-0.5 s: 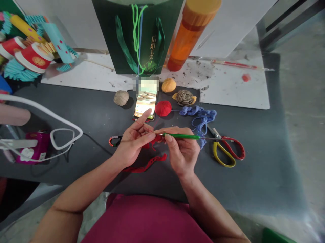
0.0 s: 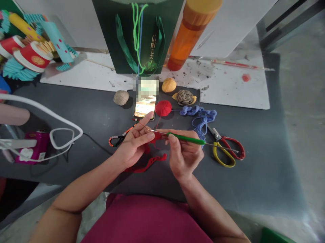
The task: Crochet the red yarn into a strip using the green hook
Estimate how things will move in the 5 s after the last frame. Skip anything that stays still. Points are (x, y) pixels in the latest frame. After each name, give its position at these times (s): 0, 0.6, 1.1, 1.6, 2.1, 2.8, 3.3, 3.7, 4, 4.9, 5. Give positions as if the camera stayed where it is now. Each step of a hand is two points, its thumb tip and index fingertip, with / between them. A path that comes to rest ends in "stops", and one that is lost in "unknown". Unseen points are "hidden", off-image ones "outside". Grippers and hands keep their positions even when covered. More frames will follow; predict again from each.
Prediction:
green crochet hook: (187, 139) (189, 128) (180, 149) (194, 132) (186, 135) (193, 132) (183, 132) (175, 135) (176, 135) (178, 139) (179, 133)
left hand: (156, 134)/(154, 115) (156, 134)/(155, 117) (158, 134)/(154, 110) (154, 131)/(152, 114) (159, 136)/(156, 115) (156, 133)/(154, 116) (161, 138)/(158, 117) stops
right hand: (168, 133)/(165, 132) (174, 130)/(170, 130) (160, 138)/(158, 137) (179, 130)/(178, 132) (169, 134)/(167, 132) (180, 130)/(175, 131) (167, 131)/(165, 130) (158, 132)/(156, 130) (157, 132)/(157, 131) (161, 135)/(160, 135) (162, 133)/(160, 134)

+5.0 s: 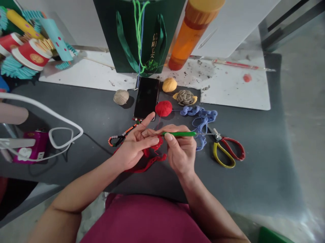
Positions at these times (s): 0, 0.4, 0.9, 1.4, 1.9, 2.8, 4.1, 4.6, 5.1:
green crochet hook: (180, 134) (180, 135) (185, 126) (186, 126) (180, 151) (191, 125) (182, 134) (187, 138) (193, 128)
left hand: (160, 139)/(157, 113) (160, 138)/(159, 115) (156, 134)/(156, 114) (159, 138)/(159, 115) (161, 139)/(157, 112) (158, 136)/(160, 117) stops
right hand: (162, 134)/(160, 134) (165, 133)/(166, 133) (173, 127)/(170, 127) (173, 128)/(170, 128) (161, 138)/(162, 135) (178, 127)/(174, 128) (167, 134)/(163, 133) (169, 133)/(166, 131) (181, 127)/(177, 129)

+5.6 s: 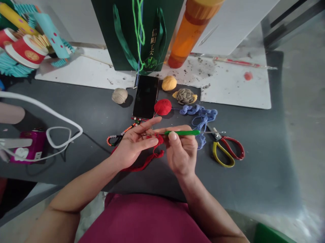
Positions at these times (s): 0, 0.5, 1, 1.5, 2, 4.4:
green crochet hook: (183, 133) (184, 138) (191, 127) (185, 130) (184, 135) (192, 131)
red crocheted yarn strip: (146, 151) (145, 149) (146, 148) (146, 150) (146, 152) (137, 157)
left hand: (160, 139)/(159, 119) (157, 134)/(156, 115) (155, 135)/(158, 120) (158, 136)/(157, 116) (159, 137)/(156, 115) (124, 118)/(148, 91)
right hand: (171, 131)/(168, 131) (167, 133)/(165, 132) (181, 125)/(175, 128) (173, 129)/(168, 129) (167, 135)/(164, 133) (169, 133)/(175, 129)

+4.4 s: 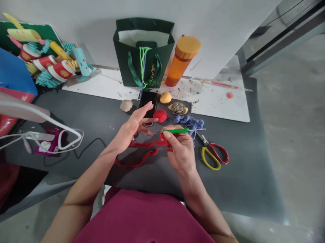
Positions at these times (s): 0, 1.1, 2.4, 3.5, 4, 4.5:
green crochet hook: (177, 131) (170, 129) (184, 126) (187, 131) (186, 133) (183, 135)
red crocheted yarn strip: (138, 146) (144, 143) stops
left hand: (132, 118)/(148, 103) (159, 132)/(158, 118) (155, 134)/(158, 116) (153, 131)/(163, 122) (153, 129)/(157, 116) (153, 127)/(158, 115)
right hand: (161, 132)/(166, 129) (156, 128)/(159, 130) (175, 125)/(174, 129) (174, 129)/(173, 130) (170, 132)/(171, 131) (168, 134)/(168, 132)

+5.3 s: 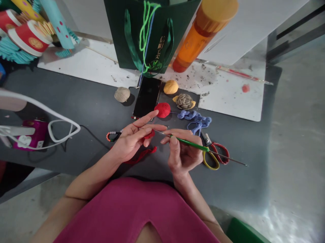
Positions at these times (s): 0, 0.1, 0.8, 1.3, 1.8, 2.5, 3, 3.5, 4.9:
green crochet hook: (191, 144) (190, 144) (189, 144) (189, 144) (184, 153) (170, 139) (172, 134) (173, 135) (192, 133)
left hand: (154, 127)/(158, 112) (154, 127)/(159, 112) (154, 127)/(159, 113) (154, 126)/(159, 113) (154, 126)/(158, 112) (154, 133)/(140, 99) (150, 134)/(147, 109) (143, 135)/(142, 110) (99, 116)/(97, 107)
right hand: (171, 138)/(171, 136) (170, 138)/(170, 136) (169, 139)/(170, 137) (170, 139)/(170, 136) (164, 140)/(164, 137) (157, 135)/(157, 133) (158, 132)/(159, 132) (158, 133)/(163, 132) (175, 128)/(179, 128)

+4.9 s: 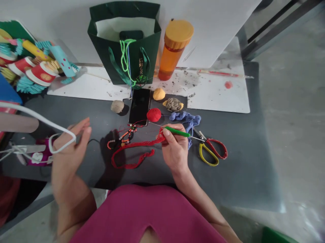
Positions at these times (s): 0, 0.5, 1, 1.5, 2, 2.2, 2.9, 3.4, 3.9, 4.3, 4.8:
green crochet hook: (178, 132) (169, 133) (167, 135) (168, 134) (172, 132) (171, 132) (170, 136) (170, 140) (174, 129) (181, 129) (171, 149)
red crocheted yarn strip: (134, 146) (138, 145) (139, 155) (140, 155) (140, 155) (139, 155) (141, 155) (141, 155) (140, 155) (141, 154) (142, 151)
left hand: (98, 127)/(97, 120) (119, 110)/(131, 100) (150, 131)/(155, 119) (151, 133)/(148, 111) (155, 140)/(150, 112) (154, 137)/(148, 112) (156, 139)/(144, 112) (157, 139)/(146, 113) (156, 140)/(151, 114) (153, 137)/(153, 116) (153, 137)/(154, 122)
right hand: (162, 129)/(167, 129) (155, 130)/(161, 130) (154, 131)/(159, 131) (155, 133)/(160, 131) (158, 132)/(162, 131) (159, 131)/(162, 131) (157, 133)/(161, 134) (157, 135)/(160, 135) (164, 129)/(165, 130) (169, 132)/(168, 131) (155, 140)/(154, 138)

